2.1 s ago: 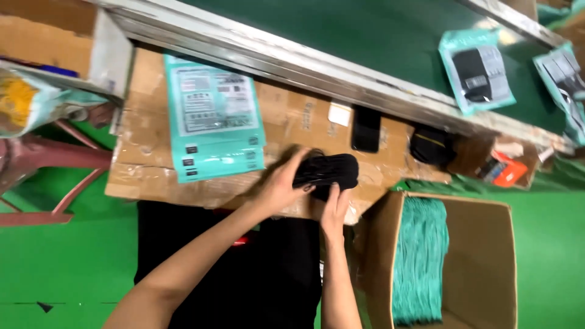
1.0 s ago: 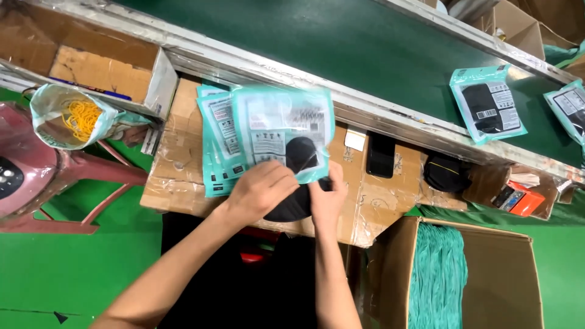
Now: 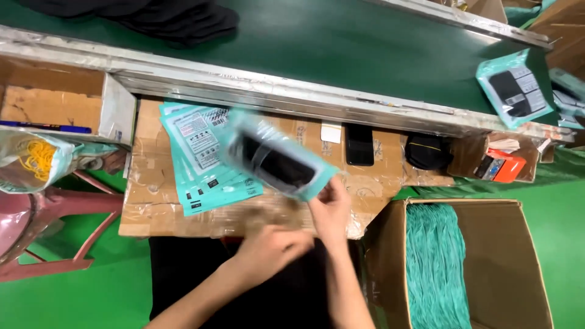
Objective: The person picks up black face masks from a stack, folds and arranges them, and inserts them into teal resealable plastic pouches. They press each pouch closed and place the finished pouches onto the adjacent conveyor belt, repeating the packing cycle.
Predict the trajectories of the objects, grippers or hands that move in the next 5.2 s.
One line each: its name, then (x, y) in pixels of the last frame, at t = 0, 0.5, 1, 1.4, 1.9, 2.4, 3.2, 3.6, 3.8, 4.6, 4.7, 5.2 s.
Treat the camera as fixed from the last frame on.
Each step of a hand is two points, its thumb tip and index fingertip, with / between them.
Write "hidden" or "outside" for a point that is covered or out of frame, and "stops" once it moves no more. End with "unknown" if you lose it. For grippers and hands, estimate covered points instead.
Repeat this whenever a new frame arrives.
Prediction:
stack of black face masks: (277, 164) (286, 201) (279, 217) (277, 209) (551, 90) stops
teal resealable pouch: (277, 157) (300, 195) (296, 209) (292, 203) (544, 83) stops
stack of black face masks: (178, 18) (178, 18) (178, 18) (178, 18) (178, 18) (178, 18) (209, 10) (356, 192) (335, 181) (326, 190) (322, 188) (327, 199)
left hand: (301, 238)/(305, 233) (271, 190)/(270, 181) (280, 193)/(280, 187) (282, 182)/(279, 176) (121, 6)/outside outside (235, 39)/(237, 24) (336, 188)/(354, 178) (317, 205)/(318, 145) (313, 212)/(308, 163) (318, 213)/(307, 158) (320, 215)/(311, 162)
right hand: (306, 185)/(310, 173) (340, 192)/(350, 178) (330, 192)/(332, 190) (310, 191)/(311, 186) (344, 165)/(342, 150) (331, 193)/(327, 186) (309, 201)/(304, 195) (341, 189)/(354, 175) (332, 192)/(344, 176) (314, 208)/(364, 164) (313, 207)/(360, 164) (315, 208)/(357, 171)

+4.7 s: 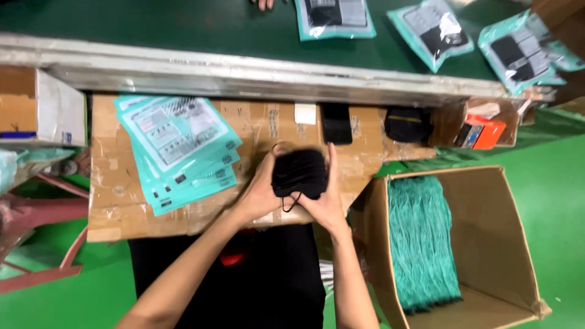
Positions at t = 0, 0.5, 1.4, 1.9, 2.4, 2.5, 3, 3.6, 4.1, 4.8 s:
stack of black face masks: (300, 174) (306, 184) (257, 155) (244, 173) (257, 162) (254, 153) (265, 133) (257, 198) (246, 217) (246, 218)
teal resealable pouch: (178, 135) (178, 135) (181, 130) (204, 127) (220, 130) (209, 121) (262, 132) (260, 198) (263, 215) (257, 212)
left hand: (299, 200)/(283, 143) (301, 201)/(288, 148) (207, 149)/(211, 141) (216, 147)/(211, 144) (240, 167)/(230, 155) (234, 162)/(224, 152) (286, 214)/(290, 210) (229, 191)/(228, 175) (237, 195)/(237, 186) (252, 201)/(239, 180)
right hand: (293, 194)/(337, 145) (296, 195)/(336, 153) (277, 148)/(279, 138) (252, 160)/(263, 155) (270, 155)/(282, 140) (270, 163)/(272, 150) (287, 167)/(291, 157) (304, 184)/(308, 173) (290, 190)/(293, 189) (273, 200)/(277, 193)

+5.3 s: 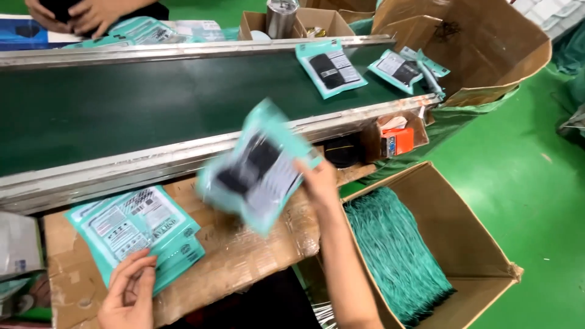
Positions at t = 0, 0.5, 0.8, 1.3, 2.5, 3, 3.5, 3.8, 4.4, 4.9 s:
stack of black face masks: hidden (43, 129) (43, 129) (43, 129) (234, 226) (243, 232) (239, 228) (235, 223) (184, 261) (205, 235)
teal resealable pouch: (133, 230) (133, 230) (136, 233) (127, 237) (127, 237) (127, 237) (127, 237) (129, 238) (144, 225) (171, 217)
pile of teal pouches: (135, 242) (129, 247) (136, 244) (119, 253) stops
left hand: (151, 273)/(150, 263) (121, 272)/(100, 259) (108, 257)/(83, 253) outside (258, 258)/(218, 204) (258, 253)/(238, 212) (231, 248)/(212, 223) (151, 262)/(150, 253) (164, 249)/(163, 240) (199, 248)/(188, 239)
right hand: (291, 168)/(291, 160) (311, 133)/(303, 133) (196, 220)/(195, 205) (220, 225)/(210, 220) (262, 235)/(277, 190) (250, 251)/(272, 198) (274, 222)/(274, 207) (256, 213)/(257, 202) (204, 242)/(209, 233) (222, 226)/(227, 211)

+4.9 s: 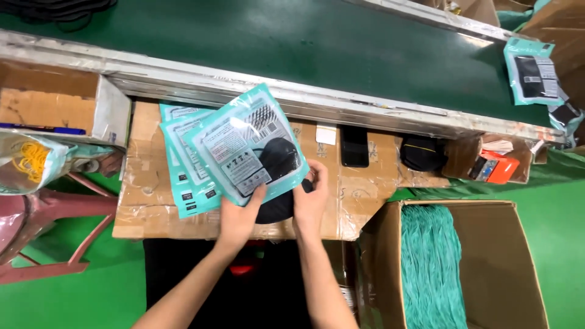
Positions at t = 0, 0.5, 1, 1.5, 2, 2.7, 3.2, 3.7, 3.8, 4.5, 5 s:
stack of black face masks: (279, 180) (291, 141) (287, 200) (279, 238) (278, 220) (364, 75) stops
teal resealable pouch: (249, 146) (274, 145) (286, 198) (284, 224) (294, 211) (369, 69) stops
stack of black face masks: (64, 11) (64, 11) (64, 11) (64, 11) (64, 11) (183, 12) (325, 148) (301, 185) (297, 185) (301, 181) (243, 182)
teal resealable pouch: (190, 155) (190, 155) (190, 155) (190, 155) (190, 155) (190, 155) (190, 155) (190, 155) (190, 155) (190, 155) (204, 145)
left hand: (261, 186)/(254, 173) (292, 214)/(291, 204) (265, 207)/(267, 193) (256, 207)/(257, 194) (275, 193)/(273, 186) (163, 21)/outside (296, 145)/(306, 132) (300, 221)/(284, 158) (298, 219)/(286, 163) (258, 191)/(260, 170) (230, 164)/(226, 162)
right hand: (288, 176)/(298, 163) (297, 184)/(293, 180) (310, 203)/(322, 185) (325, 199)/(325, 196) (304, 199)/(309, 192) (351, 192)/(348, 181) (345, 179)/(376, 157) (302, 201)/(330, 166) (296, 206)/(330, 166) (323, 194)/(330, 177) (265, 169)/(271, 157)

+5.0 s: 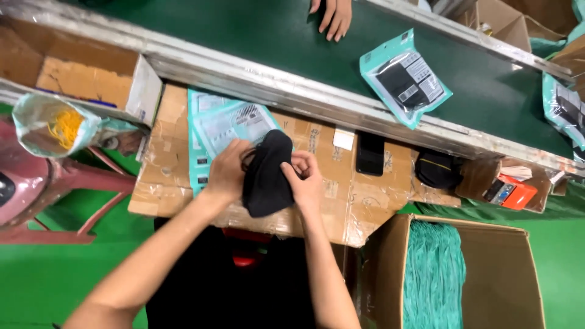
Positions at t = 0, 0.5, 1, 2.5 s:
stack of black face masks: (270, 174) (283, 181) (287, 167) (291, 241)
teal resealable pouch: (233, 135) (269, 138) (252, 138) (287, 223)
left hand: (253, 157)/(250, 155) (275, 187)/(276, 180) (269, 174)/(263, 165) (262, 202)/(260, 193)
right hand: (286, 166)/(293, 155) (294, 176)/(302, 168) (296, 184)/(298, 171) (325, 211)/(329, 210)

